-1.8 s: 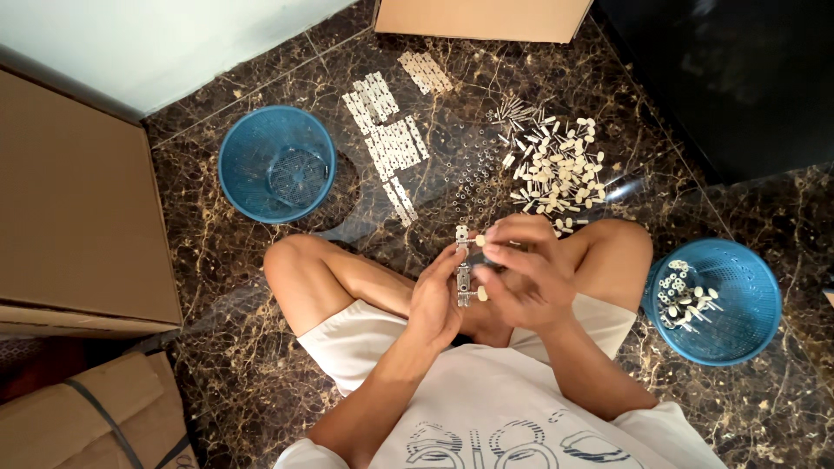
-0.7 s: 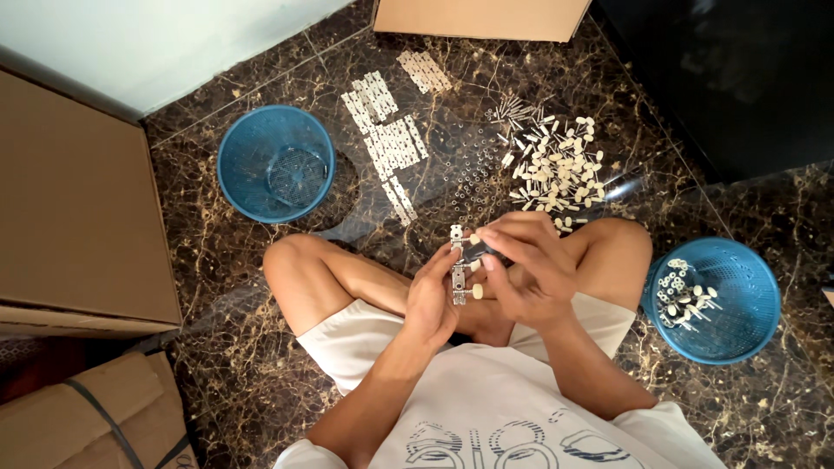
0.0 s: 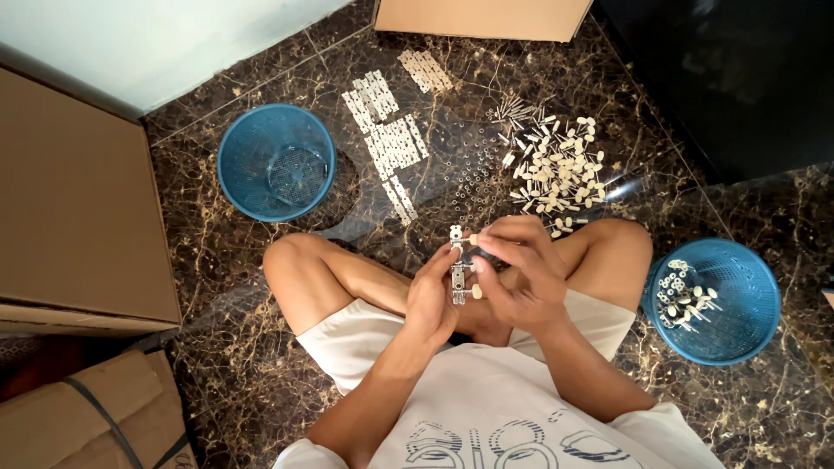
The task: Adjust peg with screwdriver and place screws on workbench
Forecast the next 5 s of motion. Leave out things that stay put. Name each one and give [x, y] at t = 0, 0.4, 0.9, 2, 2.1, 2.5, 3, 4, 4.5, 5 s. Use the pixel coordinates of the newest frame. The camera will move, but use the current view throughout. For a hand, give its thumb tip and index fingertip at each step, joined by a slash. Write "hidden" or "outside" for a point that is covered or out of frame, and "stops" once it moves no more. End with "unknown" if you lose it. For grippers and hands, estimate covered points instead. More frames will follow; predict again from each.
right hand: [474, 255]/[478, 240] [469, 256]/[478, 237] [470, 257]/[473, 241] [469, 261]/[482, 247] [468, 262]/[483, 248] [464, 263]/[478, 244] [460, 266]/[470, 250] [459, 265]/[469, 248] [460, 262]/[468, 247] [462, 257]/[468, 241]

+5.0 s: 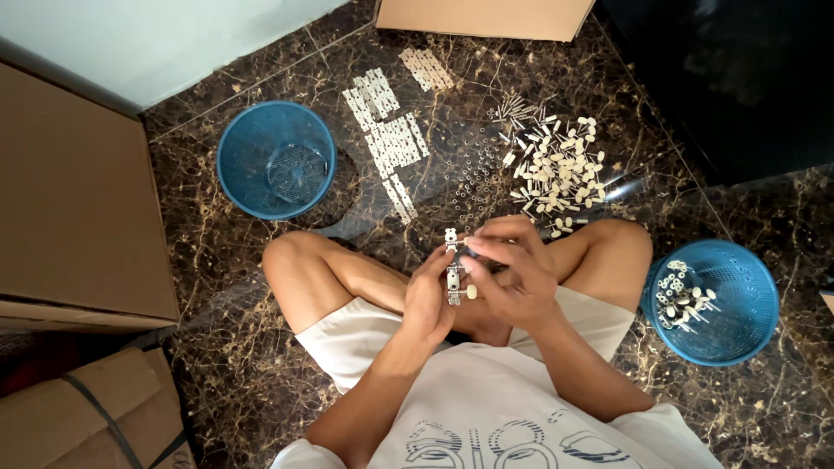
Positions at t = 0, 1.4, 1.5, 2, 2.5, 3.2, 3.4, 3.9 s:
metal guitar tuner plate with three cream pegs: [453, 267] [456, 258] [456, 258] [462, 252] [465, 255] [470, 255] [471, 253] [476, 256]
black-handled screwdriver: [480, 259] [531, 235] [533, 242] [487, 261] [495, 252] [496, 252] [498, 252] [524, 252]
left hand: [449, 248]/[459, 242] [453, 241]/[467, 230] [453, 240]/[466, 231] [455, 244]/[458, 231] [455, 244]/[460, 232] [460, 247]/[466, 235] [462, 246]/[466, 236] [467, 241]/[472, 235]
right hand: [463, 257]/[469, 241] [520, 228]/[511, 217] [511, 229]/[506, 226] [462, 249]/[469, 249] [465, 255]/[466, 251] [465, 259]/[472, 252] [468, 259]/[474, 252] [558, 216]/[535, 255]

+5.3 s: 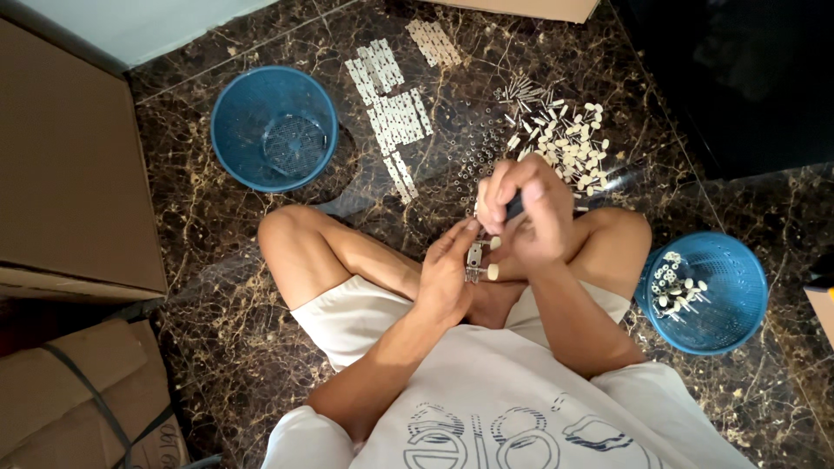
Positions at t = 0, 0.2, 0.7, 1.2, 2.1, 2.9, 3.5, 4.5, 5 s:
black-handled screwdriver: [509, 210] [502, 209] [508, 228] [502, 225] [505, 225] [507, 225] [506, 223] [496, 231] [497, 227]
left hand: [472, 224]/[479, 218] [468, 222]/[477, 216] [461, 227]/[468, 221] [461, 232]/[468, 228] stops
right hand: [534, 183]/[502, 204] [526, 188]/[503, 185] [485, 217]/[493, 210] [485, 222]/[496, 211] [480, 226]/[503, 217] [486, 221]/[506, 214] [493, 221]/[508, 213] [474, 232]/[490, 214] [472, 236]/[499, 217]

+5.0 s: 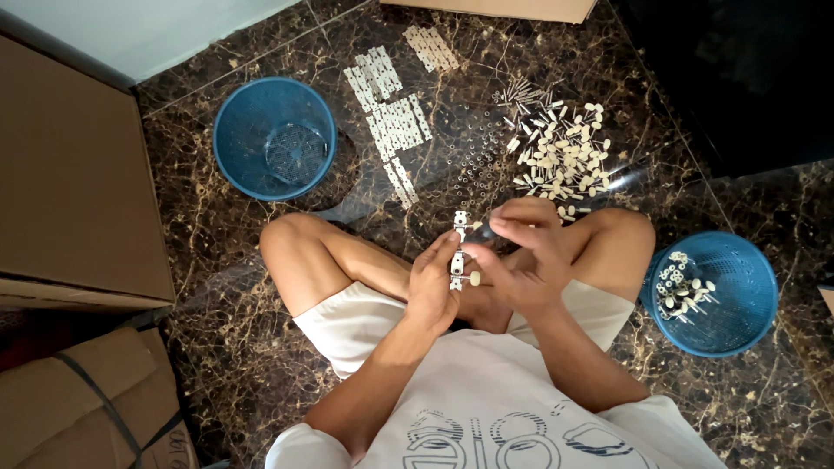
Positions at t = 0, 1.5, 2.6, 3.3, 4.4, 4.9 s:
metal guitar tuner plate with three cream pegs: [460, 250] [463, 251] [468, 250] [464, 293] [437, 270] [461, 244]
black-handled screwdriver: [490, 234] [493, 238] [509, 253] hidden [502, 184] [505, 247]
left hand: [455, 237]/[462, 232] [459, 237]/[467, 232] [456, 232]/[468, 228] [474, 262]/[487, 272] [436, 251]/[453, 256] [462, 223]/[471, 225]
right hand: [465, 243]/[491, 224] [471, 236]/[485, 222] [487, 251]/[476, 239] [479, 296]/[478, 276] [492, 185]/[496, 179] [481, 202]/[476, 215]

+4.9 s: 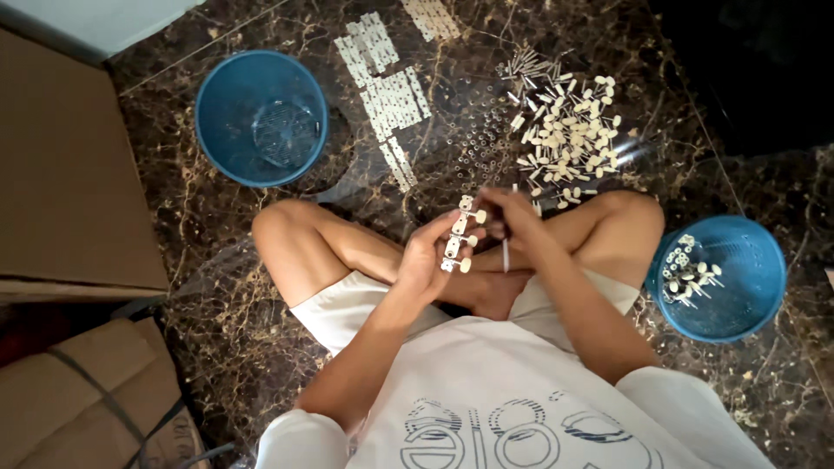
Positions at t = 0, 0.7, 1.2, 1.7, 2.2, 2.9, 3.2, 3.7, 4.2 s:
metal guitar tuner plate with three cream pegs: [459, 234] [464, 239] [445, 242] [439, 250] [444, 240] [453, 273] [458, 290] [452, 268] [454, 316]
black-handled screwdriver: [504, 234] [524, 195] [536, 171] [552, 124] [555, 168] [507, 253] [504, 265] [585, 281] [772, 256]
left hand: [460, 213]/[470, 215] [468, 218]/[474, 222] [448, 225]/[457, 224] [440, 232]/[448, 231] [440, 223]/[452, 217] [448, 253]/[461, 249] [457, 275]/[467, 272] [451, 257]/[472, 239] [472, 310]/[470, 288]
right hand: [480, 188]/[475, 201] [462, 202]/[465, 225] [562, 137]/[553, 157] [581, 88]/[566, 105] [581, 125]/[570, 145] [504, 219]/[490, 222] [498, 230]/[485, 230] [598, 260]/[575, 245] outside/[723, 180]

